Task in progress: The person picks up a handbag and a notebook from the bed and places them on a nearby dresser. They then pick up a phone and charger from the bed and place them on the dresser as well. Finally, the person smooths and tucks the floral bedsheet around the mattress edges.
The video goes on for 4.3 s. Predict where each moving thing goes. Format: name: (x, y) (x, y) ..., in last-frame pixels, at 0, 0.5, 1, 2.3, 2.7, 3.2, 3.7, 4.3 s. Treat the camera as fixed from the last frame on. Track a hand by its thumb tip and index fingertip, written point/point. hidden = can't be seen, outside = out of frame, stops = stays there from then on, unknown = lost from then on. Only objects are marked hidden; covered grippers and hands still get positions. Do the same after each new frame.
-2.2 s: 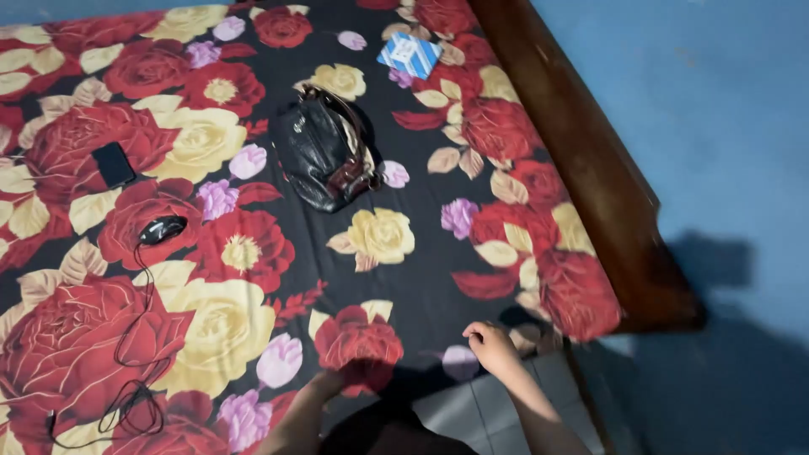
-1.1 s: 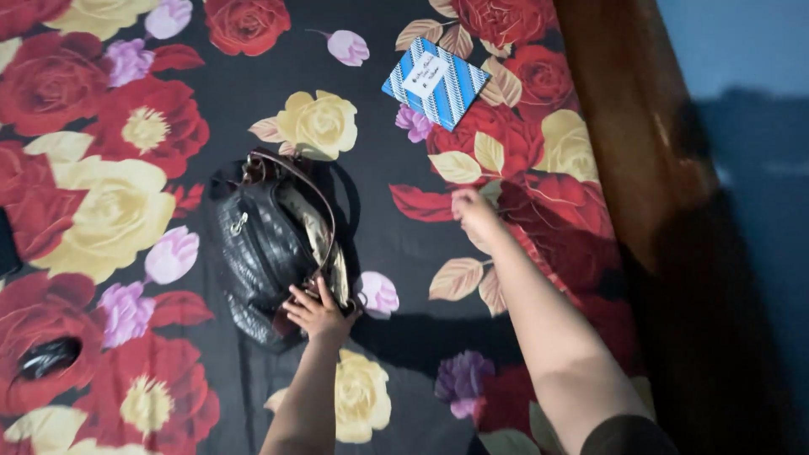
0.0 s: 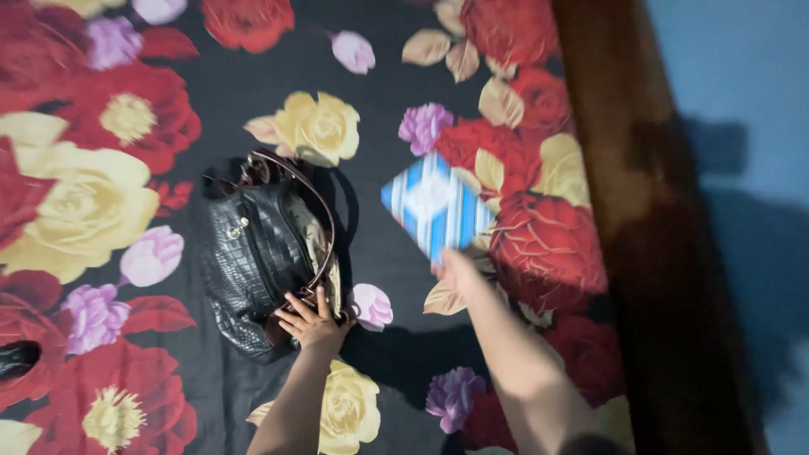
black leather handbag with maroon straps: (268, 259) (250, 271) outside outside outside outside outside hidden
blue and white striped notebook: (437, 209) (455, 304) (417, 443) outside outside outside outside outside
left hand: (352, 326)/(316, 288) (294, 336)/(290, 325) outside outside outside outside outside unknown
right hand: (440, 250)/(441, 252) (469, 320)/(476, 318) outside/(455, 429) outside outside outside outside outside

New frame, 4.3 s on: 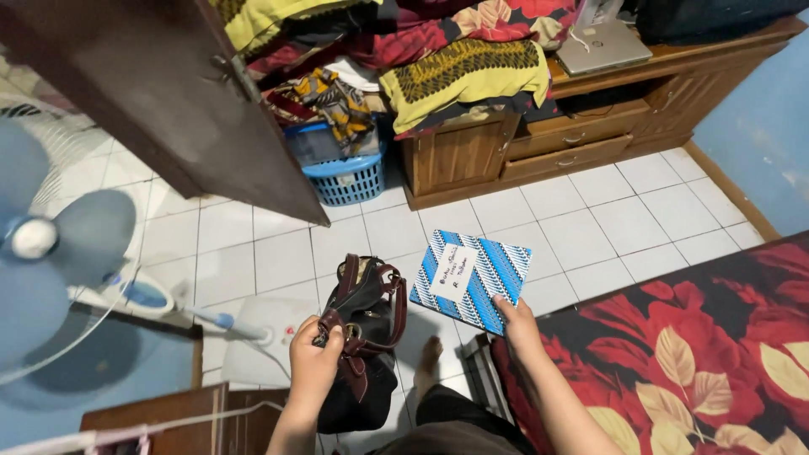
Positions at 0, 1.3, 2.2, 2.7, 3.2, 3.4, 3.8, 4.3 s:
black leather handbag with maroon straps: (360, 339) outside outside outside outside outside outside outside
blue and white striped notebook: (470, 281) (614, 52) outside outside outside outside outside outside
left hand: (335, 329)/(339, 339) outside outside unknown
right hand: (498, 297)/(494, 290) (627, 66)/(626, 71) (734, 17)/(732, 25) outside/(723, 0) outside outside outside outside

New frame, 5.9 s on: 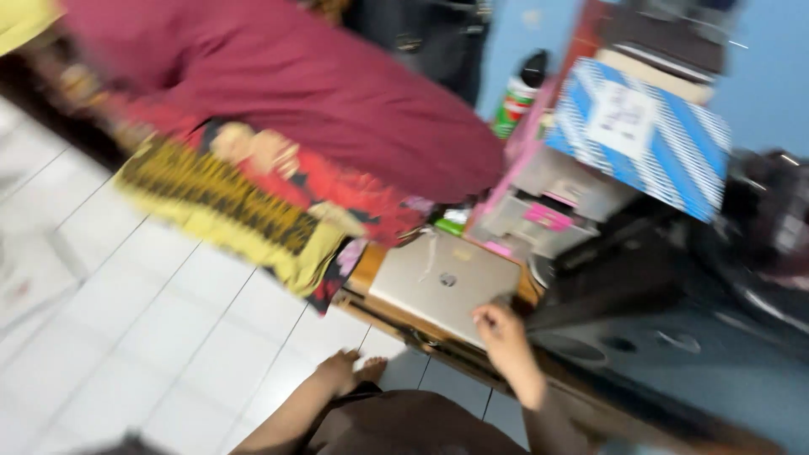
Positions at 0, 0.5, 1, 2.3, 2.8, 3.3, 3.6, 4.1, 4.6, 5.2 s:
left hand: (367, 371)/(361, 353) outside outside outside outside outside outside outside outside outside
right hand: (478, 320)/(474, 321) (388, 352)/(383, 356) (168, 422)/(173, 427) outside outside outside outside outside outside outside

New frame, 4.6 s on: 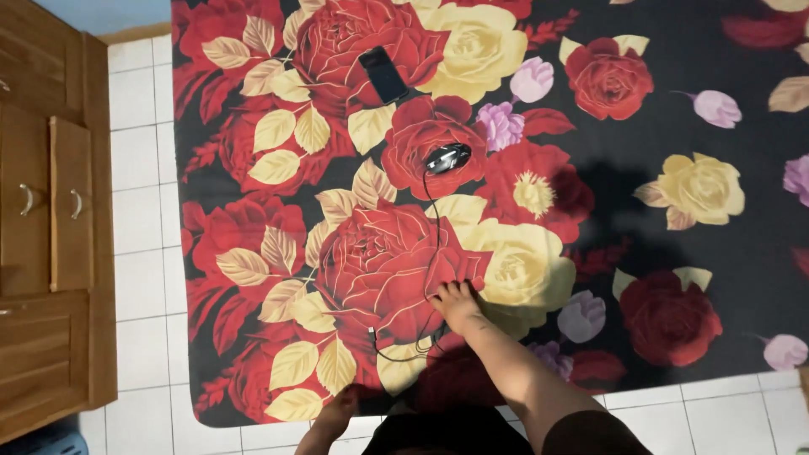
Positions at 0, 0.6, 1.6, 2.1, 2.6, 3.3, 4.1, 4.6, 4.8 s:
black smartphone: (383, 73) (383, 73) (376, 80) (377, 195) (373, 291) (297, 401) outside outside outside
black wired computer mouse: (447, 158) (442, 164) (434, 173) (445, 189) (473, 265) (349, 365) outside outside outside
left hand: (355, 391)/(357, 383) (400, 291)/(402, 278) (407, 111)/(399, 96) (376, 221)/(363, 182) (386, 323)/(360, 301) (321, 445)/(297, 407) outside outside outside
right hand: (455, 315)/(429, 294) (438, 177)/(434, 159) (438, 184)/(441, 159) (441, 200)/(446, 174) (463, 262)/(461, 252) (341, 390)/(336, 379) outside outside outside

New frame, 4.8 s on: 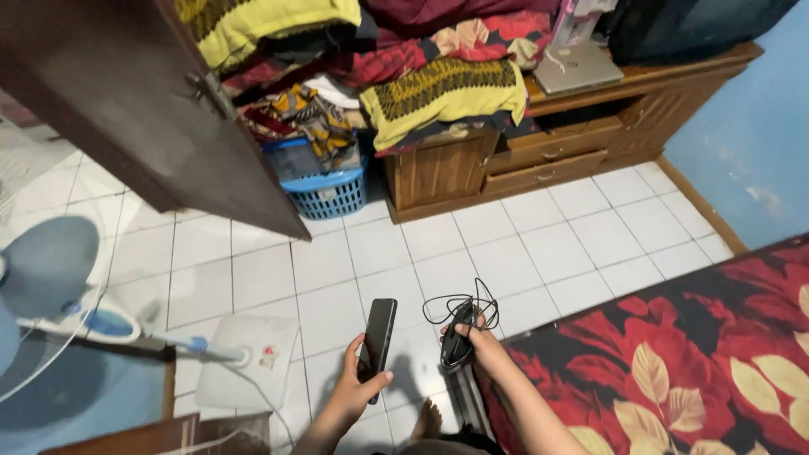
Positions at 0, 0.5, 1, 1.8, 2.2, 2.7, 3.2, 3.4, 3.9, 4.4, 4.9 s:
black smartphone: (377, 341) (409, 225) (459, 124) (559, 69) (587, 27) outside outside outside outside outside hidden
black wired computer mouse: (459, 334) (491, 200) (530, 131) (603, 49) (611, 8) (601, 15) (592, 22) (593, 28) (597, 23) stops
left hand: (387, 372)/(363, 334) (419, 241)/(401, 221) (460, 130)/(453, 120) (565, 72)/(548, 65) (592, 32)/(579, 18) outside outside outside outside (569, 10)/(565, 12) (570, 206)/(562, 215)
right hand: (457, 327)/(447, 327) (492, 206)/(500, 203) (541, 138)/(537, 147) (599, 62)/(602, 62) (600, 32)/(607, 23) (585, 29)/(585, 19) (589, 44)/(583, 35) (593, 50)/(588, 42) (598, 48)/(590, 43) (572, 53)/(567, 53) (538, 68)/(535, 72)

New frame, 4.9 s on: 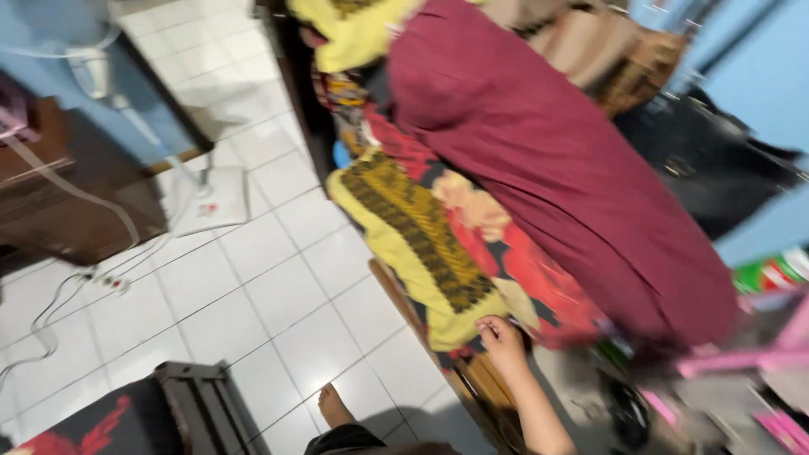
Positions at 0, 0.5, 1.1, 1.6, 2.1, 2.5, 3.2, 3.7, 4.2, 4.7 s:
left hand: (313, 448)/(311, 442) (227, 370)/(230, 368) (188, 411)/(193, 426) (123, 340)/(131, 343) (34, 406)/(12, 427) outside/(2, 403) outside outside outside outside
right hand: (483, 327)/(477, 325) (334, 264)/(329, 267) (313, 224)/(321, 230) (60, 214)/(64, 222) outside outside outside outside outside outside

